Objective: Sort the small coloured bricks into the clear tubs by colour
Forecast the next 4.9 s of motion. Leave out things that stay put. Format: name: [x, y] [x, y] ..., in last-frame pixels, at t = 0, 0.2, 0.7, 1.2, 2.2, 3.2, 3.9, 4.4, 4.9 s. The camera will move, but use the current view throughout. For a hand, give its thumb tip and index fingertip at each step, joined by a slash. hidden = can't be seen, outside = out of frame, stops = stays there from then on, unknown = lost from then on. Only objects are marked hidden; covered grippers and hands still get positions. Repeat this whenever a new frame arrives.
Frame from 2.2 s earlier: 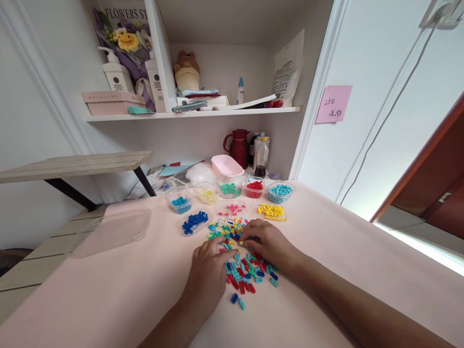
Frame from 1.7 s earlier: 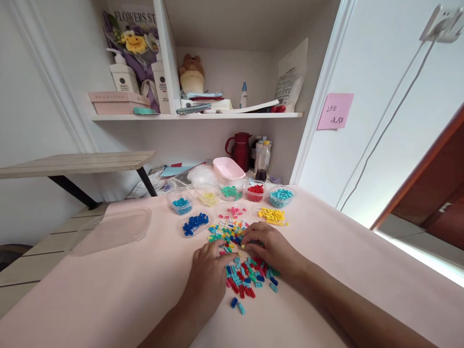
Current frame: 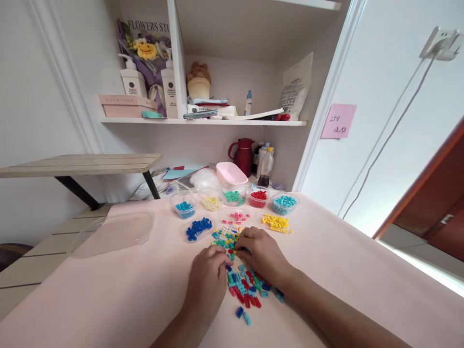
small yellow brick: [236, 250] [239, 249] [283, 208] hidden hidden hidden hidden hidden hidden
right hand: [239, 251]/[236, 252] [243, 247]/[240, 250] [287, 210]/[283, 210] [291, 255]/[292, 259] [299, 289]/[292, 277] [225, 185]/[224, 190] [263, 235]/[257, 238] [269, 258]/[266, 256] [268, 260]/[268, 260]

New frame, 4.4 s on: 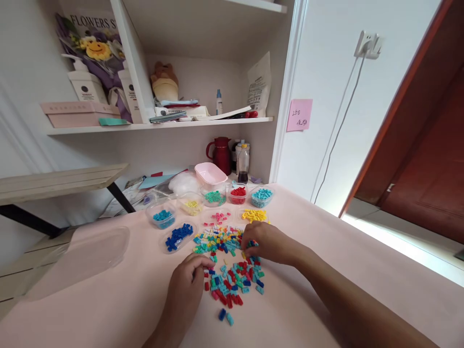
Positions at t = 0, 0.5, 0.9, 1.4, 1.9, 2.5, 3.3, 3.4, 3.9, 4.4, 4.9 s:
small yellow brick: [243, 253] [243, 254] [244, 251] [258, 212] hidden hidden hidden hidden hidden hidden hidden
small yellow brick: hidden hidden hidden hidden [264, 229] [263, 229] [261, 203] [260, 227] [260, 228] [261, 228] [265, 222]
left hand: [202, 265]/[214, 268] [201, 267]/[215, 269] [202, 268]/[216, 270] [202, 269]/[217, 271] [202, 268]/[217, 271] [203, 270]/[219, 274] stops
right hand: [248, 255]/[245, 253] [247, 257]/[247, 257] [250, 250]/[247, 251] [261, 212]/[257, 211] [270, 221]/[263, 223] [272, 231]/[266, 230] [266, 210]/[260, 204] [267, 207]/[261, 205] [267, 228]/[260, 228] [267, 231]/[264, 232] [269, 220]/[271, 226]

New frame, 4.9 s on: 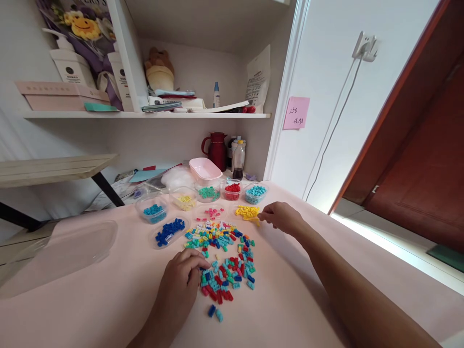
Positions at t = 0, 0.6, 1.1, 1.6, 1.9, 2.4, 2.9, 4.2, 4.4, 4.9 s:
small yellow brick: [258, 218] [253, 228] [251, 213] hidden hidden hidden hidden hidden hidden hidden
small pale yellow brick: hidden hidden hidden hidden hidden hidden [211, 256] [218, 254] [217, 253] [219, 248]
left hand: [195, 267]/[211, 271] [194, 268]/[211, 271] [195, 268]/[211, 272] [194, 270]/[211, 272] [195, 268]/[211, 270] [190, 265]/[207, 265] [180, 261]/[198, 261] [193, 265]/[208, 250] [202, 269]/[216, 254] [201, 269]/[216, 255]
right hand: [262, 217]/[264, 222] [261, 227]/[257, 228] [256, 217]/[253, 217] [246, 218]/[241, 222] [245, 235]/[235, 239] [244, 251]/[241, 255] [222, 255]/[213, 259] [223, 252]/[219, 257] [223, 252]/[219, 257] [223, 250]/[221, 253]

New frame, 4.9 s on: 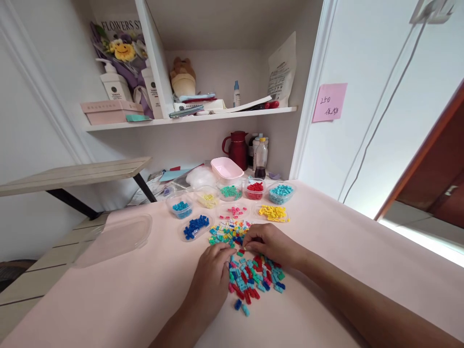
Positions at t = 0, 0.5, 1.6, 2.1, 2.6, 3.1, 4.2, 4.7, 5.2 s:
small pale yellow brick: [244, 246] [215, 191] hidden hidden hidden hidden hidden hidden hidden
small pale yellow brick: hidden hidden hidden hidden hidden [251, 244] [256, 235] [255, 234] [224, 183]
left hand: [227, 263]/[241, 251] [223, 263]/[239, 262] [226, 261]/[241, 255] [228, 267]/[242, 247] [231, 267]/[246, 254] stops
right hand: [248, 247]/[245, 250] [220, 192]/[218, 194] [261, 245]/[242, 243] [263, 237]/[251, 238] [263, 250]/[253, 249] [259, 246]/[252, 247] [262, 238]/[257, 238] [263, 238]/[258, 238] [226, 184]/[225, 187]

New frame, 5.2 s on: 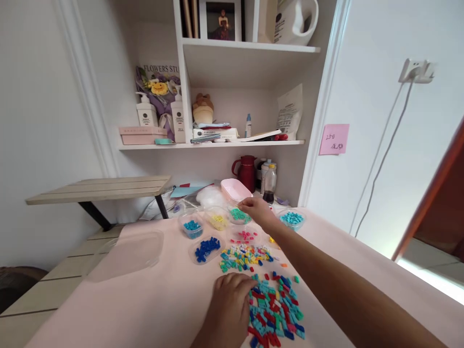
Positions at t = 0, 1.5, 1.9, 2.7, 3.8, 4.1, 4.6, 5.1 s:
left hand: [242, 300]/[262, 287] [246, 294]/[260, 287] [246, 295]/[260, 286] [244, 296]/[262, 287] [244, 290]/[258, 280] [222, 272]/[233, 261] [226, 281]/[241, 278] [234, 287]/[245, 273]
right hand: [240, 208]/[239, 210] [265, 271]/[263, 275] [263, 269]/[262, 271] [268, 271]/[262, 267] [265, 273]/[263, 271] stops

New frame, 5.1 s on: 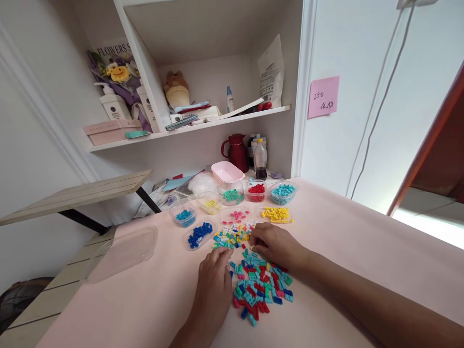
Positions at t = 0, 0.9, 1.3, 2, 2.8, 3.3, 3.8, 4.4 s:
small pale yellow brick: hidden [248, 241] [249, 242] [211, 200] hidden hidden hidden hidden
small orange brick: hidden hidden hidden [273, 238] [273, 238] [261, 231] [263, 232] [256, 236]
left hand: [225, 268]/[236, 252] [216, 267]/[232, 257] [223, 279]/[238, 256] [210, 270]/[225, 264] [207, 263]/[218, 257] [220, 263]/[229, 266] stops
right hand: [257, 249]/[255, 248] [256, 248]/[250, 245] [257, 248]/[253, 251] [215, 202]/[213, 201] [274, 217]/[269, 220] [271, 233]/[259, 232] [273, 236]/[264, 234] [262, 238]/[258, 242]

